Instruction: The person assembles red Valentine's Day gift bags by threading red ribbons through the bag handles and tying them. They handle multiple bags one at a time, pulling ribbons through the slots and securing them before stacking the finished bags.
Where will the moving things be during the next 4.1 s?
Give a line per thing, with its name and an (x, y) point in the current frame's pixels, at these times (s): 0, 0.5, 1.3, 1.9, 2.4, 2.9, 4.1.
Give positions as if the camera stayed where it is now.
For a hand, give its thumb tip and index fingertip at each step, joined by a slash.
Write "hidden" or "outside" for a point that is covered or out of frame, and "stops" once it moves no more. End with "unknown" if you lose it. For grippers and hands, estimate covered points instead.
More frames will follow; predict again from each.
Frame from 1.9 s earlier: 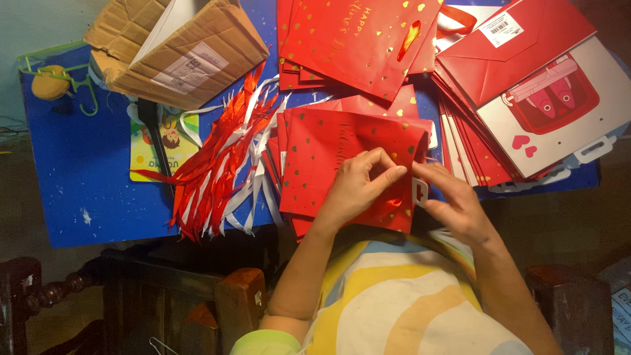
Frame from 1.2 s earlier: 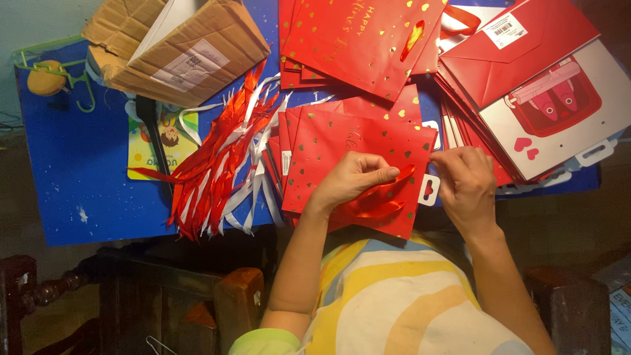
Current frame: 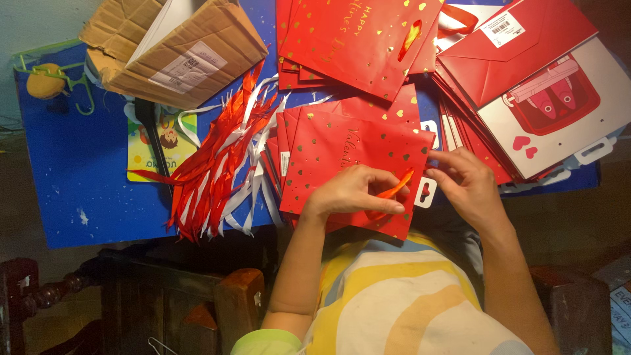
red satin ribbon: (394, 187) (393, 190) (386, 180) (395, 180) (396, 181) (403, 180) (446, 183)
left hand: (397, 211)/(402, 200) (396, 179)/(396, 173) (380, 171)/(388, 172) (386, 165)/(393, 153) (388, 168)/(395, 160) (391, 170)/(398, 163) (402, 193)/(389, 195)
right hand: (429, 173)/(428, 155) (421, 174)/(421, 164) (428, 167)/(430, 159) (445, 160)/(450, 148) (443, 157)/(443, 157) (451, 154)/(458, 153) (467, 179)/(461, 178)

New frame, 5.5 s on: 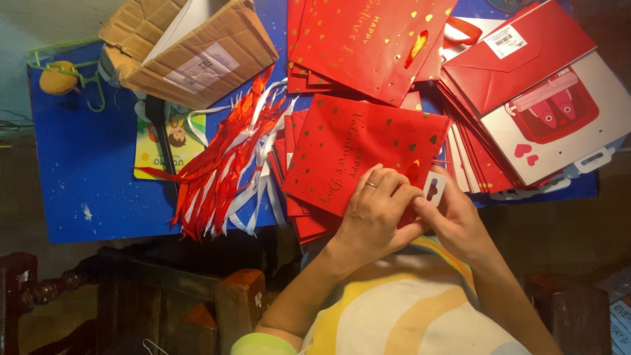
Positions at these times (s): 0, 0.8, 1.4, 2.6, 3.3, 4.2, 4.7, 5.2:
red Valentine's gift bag with gold hearts: (365, 161) (384, 46) stops
red satin ribbon: (413, 173) (419, 61) stops
red gift bag with barcode label: hidden (361, 154) (361, 154) (361, 154) (361, 154) (370, 144) (366, 153) (365, 155)
red satin ribbon: hidden hidden (244, 119) (418, 188) (478, 214) (454, 177) (457, 164) hidden
left hand: (424, 222)/(415, 196) (361, 167)/(357, 153) (248, 115)/(235, 109) (410, 190)/(414, 190) (426, 213)/(424, 207) (440, 206)/(424, 152) (421, 224)/(405, 178) (436, 179)/(416, 149)
right hand: (417, 202)/(413, 173) (433, 116)/(459, 69) (380, 171)/(367, 163) (463, 154)/(449, 157) (572, 139)/(541, 146) (459, 156)/(449, 151) (450, 155)/(455, 154) (442, 157)/(447, 155)

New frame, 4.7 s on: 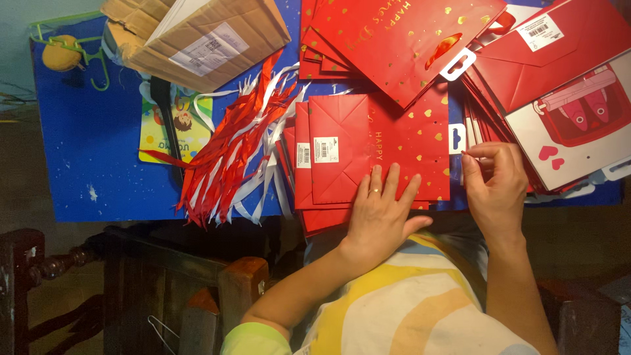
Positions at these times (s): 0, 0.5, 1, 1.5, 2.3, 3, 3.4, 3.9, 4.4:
red Valentine's gift bag with gold hearts: (406, 35) (406, 35) (406, 35) (418, 21) (432, 12) stops
red satin ribbon: (443, 50) (443, 50) (443, 50) (469, 34) outside (499, 8) stops
red satin ribbon: (473, 163) hidden hidden hidden hidden (421, 169) (416, 184) (418, 182) (409, 166)
red Valentine's gift bag with ribbon handle: hidden hidden hidden (363, 66) (386, 57) stops
left hand: (429, 222)/(417, 174) (449, 177)/(430, 144) (437, 197)/(420, 162) (439, 188)/(417, 165) (434, 188)/(419, 154) (407, 173)/(407, 162) (407, 179)/(411, 166) (406, 171)/(407, 169) (407, 171)/(399, 146)
right hand: (467, 153)/(472, 152) (458, 155)/(463, 153) (429, 133)/(434, 125) (421, 102)/(430, 100) (441, 98)/(446, 96) (427, 179)/(429, 172) (418, 176)/(422, 171) (420, 178)/(423, 169) (429, 175)/(432, 169)

